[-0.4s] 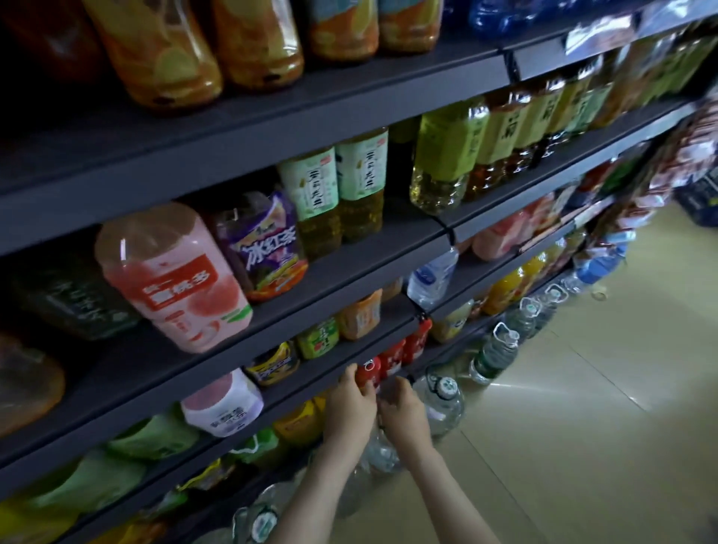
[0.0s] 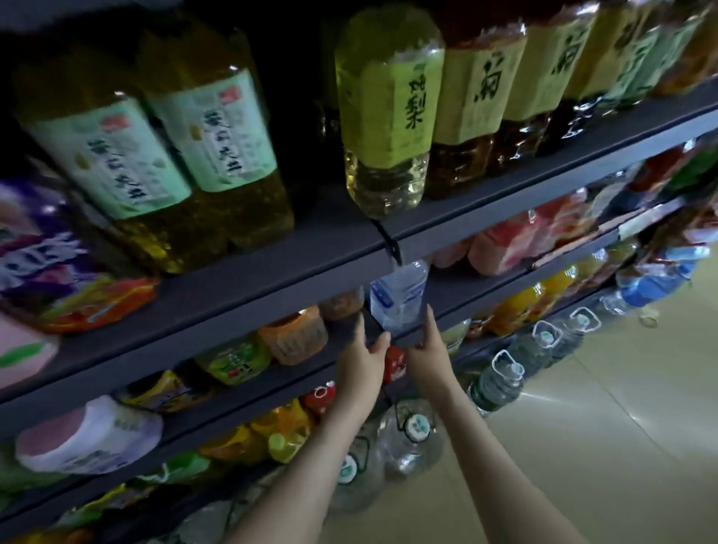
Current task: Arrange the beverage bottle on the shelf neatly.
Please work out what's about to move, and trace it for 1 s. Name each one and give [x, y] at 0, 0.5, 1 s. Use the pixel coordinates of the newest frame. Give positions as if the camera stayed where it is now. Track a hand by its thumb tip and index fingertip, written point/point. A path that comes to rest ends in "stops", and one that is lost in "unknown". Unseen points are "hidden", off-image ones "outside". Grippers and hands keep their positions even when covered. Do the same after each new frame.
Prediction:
left hand: [386, 330]/[360, 311] [403, 294]/[388, 303] [385, 298]/[368, 281]
right hand: [399, 344]/[423, 306] [413, 319]/[421, 284] [392, 308]/[416, 266]

